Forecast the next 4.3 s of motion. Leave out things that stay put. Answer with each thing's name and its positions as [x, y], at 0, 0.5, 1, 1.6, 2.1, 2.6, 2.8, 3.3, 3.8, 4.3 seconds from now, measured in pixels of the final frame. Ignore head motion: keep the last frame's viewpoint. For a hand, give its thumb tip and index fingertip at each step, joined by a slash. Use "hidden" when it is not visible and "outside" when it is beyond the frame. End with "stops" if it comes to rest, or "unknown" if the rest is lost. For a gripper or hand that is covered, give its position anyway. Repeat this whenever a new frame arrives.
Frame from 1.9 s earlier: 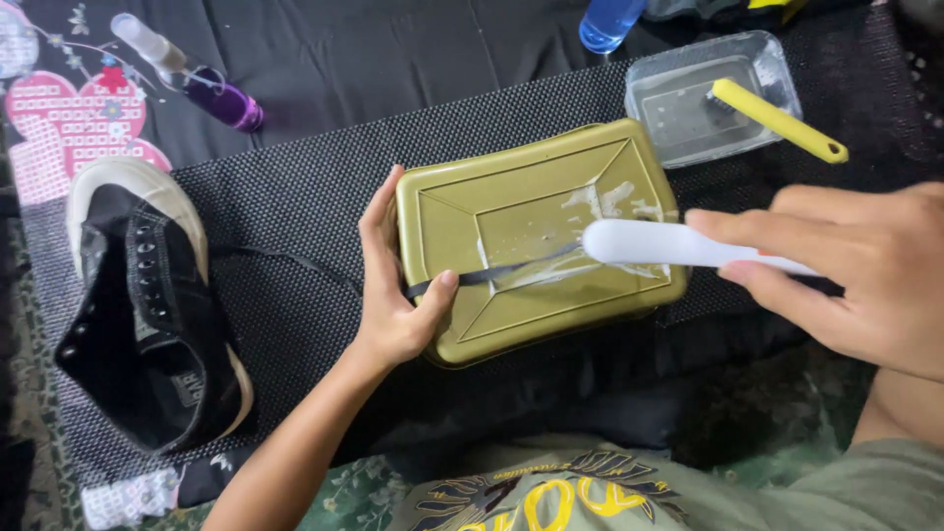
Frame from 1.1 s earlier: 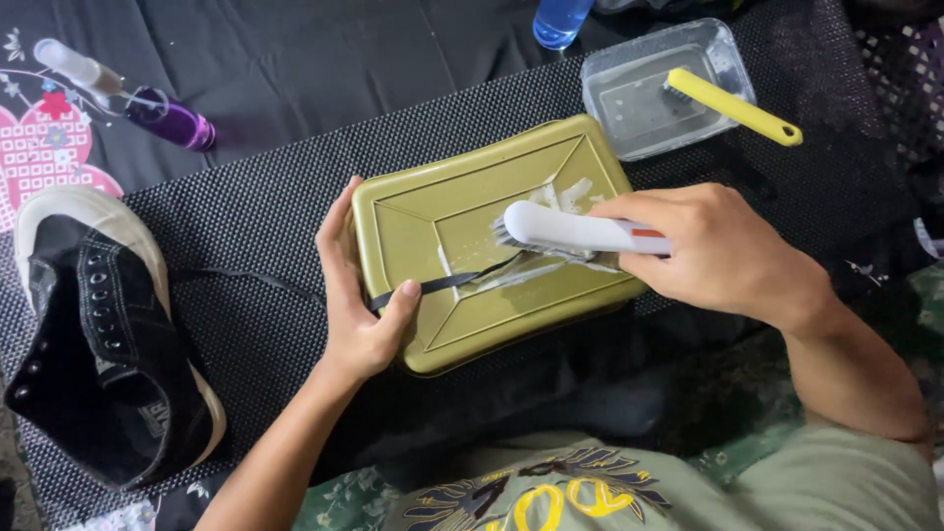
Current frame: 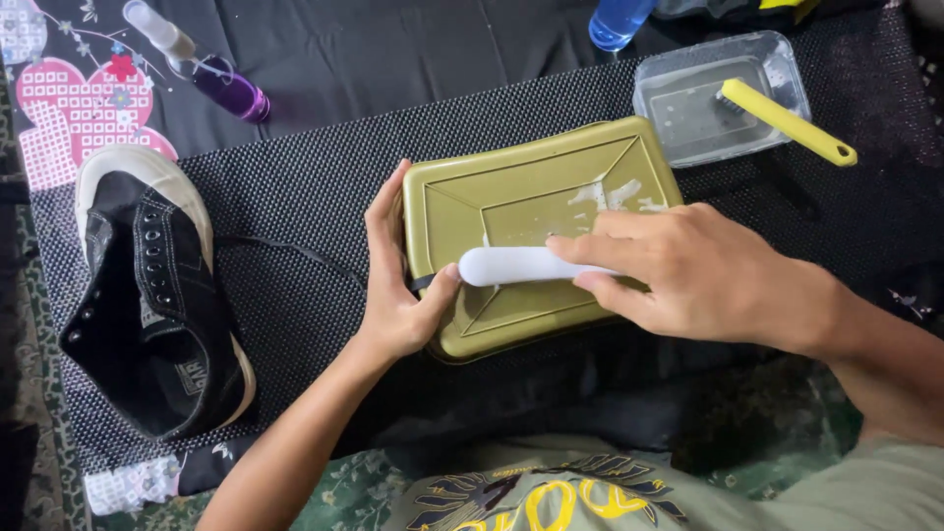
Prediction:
white scrub brush: [543, 264] [682, 240] [645, 230] [781, 227] [581, 263] [729, 218] [553, 249] [633, 256] [806, 148] [722, 137]
black shoelace: [423, 282] [474, 273] [474, 272] [476, 272] [476, 271] [475, 270] [472, 273] [474, 273] stops
right hand: [590, 283]/[553, 247] [731, 255]/[696, 209] [687, 242]/[656, 205] [796, 253]/[785, 199] [636, 282]/[592, 251] [759, 238]/[739, 195] [610, 270]/[568, 229] [687, 278]/[649, 243] [824, 185]/[830, 134] [741, 169]/[739, 137]

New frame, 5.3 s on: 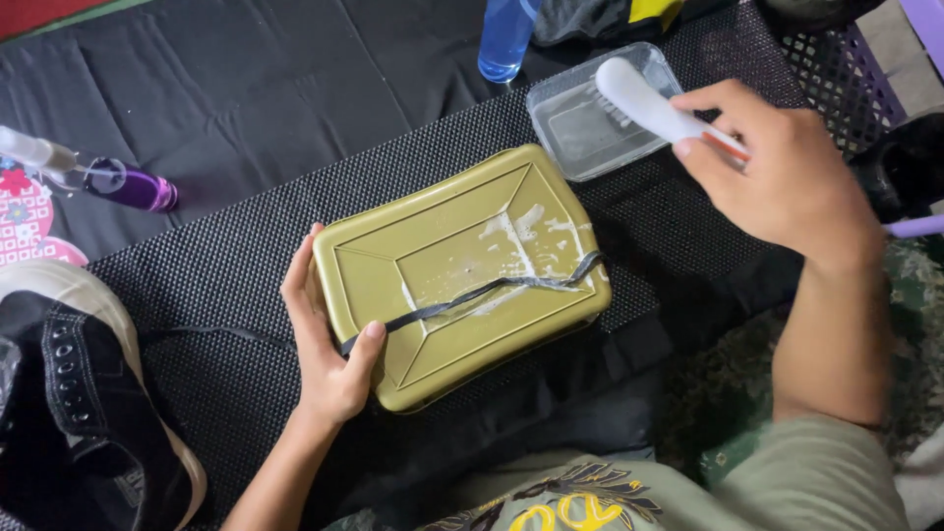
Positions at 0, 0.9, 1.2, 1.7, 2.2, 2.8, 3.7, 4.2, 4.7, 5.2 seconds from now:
white scrub brush: [667, 119] [504, 290] [585, 257] [507, 289] [682, 247] [554, 277] [537, 285] [473, 292] [576, 264] [544, 268]
right hand: [687, 149]/[680, 108] [550, 299]/[513, 280] [631, 267]/[592, 227] [555, 300]/[517, 275] [713, 268]/[675, 229] [611, 290]/[568, 260] [588, 297]/[545, 268] [524, 306]/[480, 273] [625, 281]/[585, 242] [590, 280]/[551, 250]

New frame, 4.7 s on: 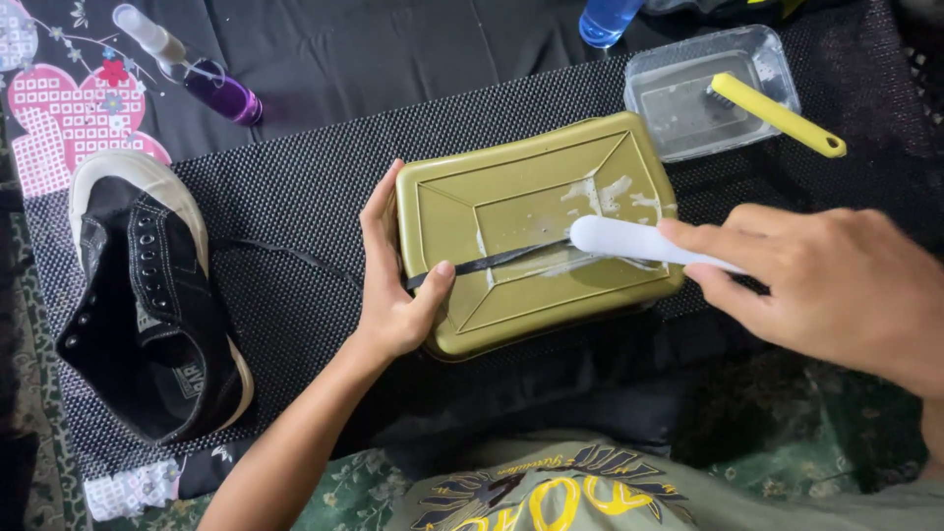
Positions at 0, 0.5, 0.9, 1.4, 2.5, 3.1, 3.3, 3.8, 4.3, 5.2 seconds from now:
white scrub brush: [655, 245] [623, 243] [819, 254] [553, 258] [590, 257] [559, 257] [578, 254] [589, 235] [622, 247] [588, 259]
right hand: [705, 270]/[669, 224] [671, 262]/[635, 225] [840, 288]/[818, 233] [602, 282]/[562, 242] [645, 285]/[604, 240] [603, 279]/[568, 239] [622, 283]/[589, 240] [639, 264]/[600, 216] [669, 279]/[636, 229] [633, 289]/[600, 242]

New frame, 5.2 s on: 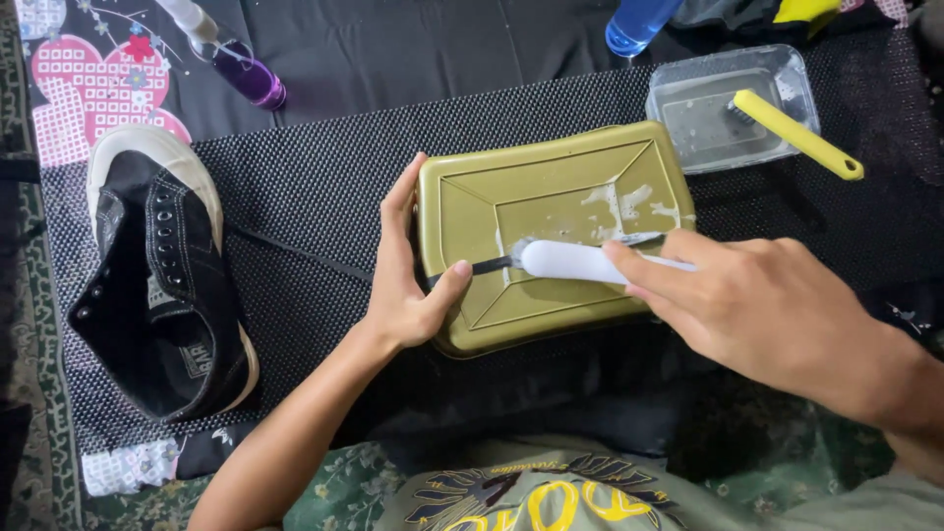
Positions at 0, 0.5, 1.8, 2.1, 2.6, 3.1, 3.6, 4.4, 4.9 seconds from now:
white scrub brush: [602, 264] [606, 244] [659, 247] [789, 236] [585, 261] [664, 241] [650, 258] [634, 255] [655, 255]
right hand: [645, 297]/[615, 248] [650, 276]/[616, 226] [699, 275]/[674, 230] [813, 258]/[803, 210] [627, 288]/[601, 243] [712, 260]/[677, 209] [696, 292]/[666, 233] [681, 289]/[649, 229] [703, 289]/[674, 233]

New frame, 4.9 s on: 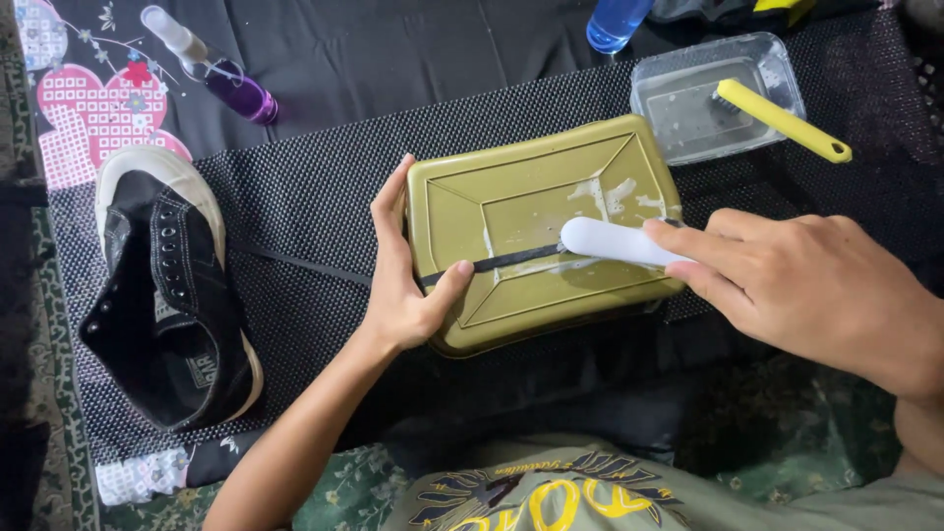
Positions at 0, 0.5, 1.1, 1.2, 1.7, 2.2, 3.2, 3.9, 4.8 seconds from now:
white scrub brush: [639, 245] [642, 248] [660, 230] [666, 227] [664, 228] [642, 237] [630, 242] [639, 240] [637, 239]
black shoelace: [485, 264] [488, 262] [460, 262] [460, 262] [457, 258] [430, 239] [416, 256] [442, 240] [428, 253]
left hand: [466, 265]/[404, 166] [466, 268]/[405, 167] [224, 279]/[166, 234] [214, 292]/[169, 247] [273, 242]/[292, 266] [290, 235]/[297, 222] [274, 200]/[272, 237] [281, 272]/[262, 271] [222, 279]/[225, 309]
right hand: [686, 275]/[656, 222] [687, 278]/[657, 224] [681, 250]/[653, 211] [686, 248]/[662, 209] [682, 250]/[658, 212] [662, 248]/[640, 216] [655, 257]/[630, 216] stops

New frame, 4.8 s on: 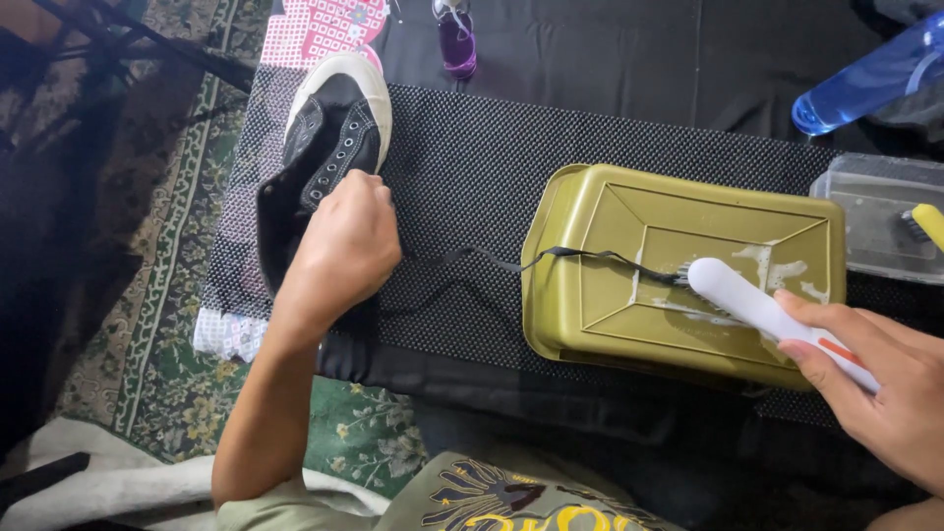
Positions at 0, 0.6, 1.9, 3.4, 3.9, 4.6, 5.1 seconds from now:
white scrub brush: [779, 320] [774, 321] [802, 327] [720, 310] [753, 299] outside [736, 320]
black shoelace: [555, 251] [557, 260] [598, 279] stops
left hand: [379, 199]/[371, 225] [440, 176]/[436, 184] [610, 269]/[624, 218] [616, 268]/[603, 166] stops
right hand: [792, 348]/[782, 302] [790, 346]/[785, 311] [827, 360]/[811, 313] [756, 351]/[740, 300] [777, 340]/[772, 286] outside [763, 360]/[754, 311]

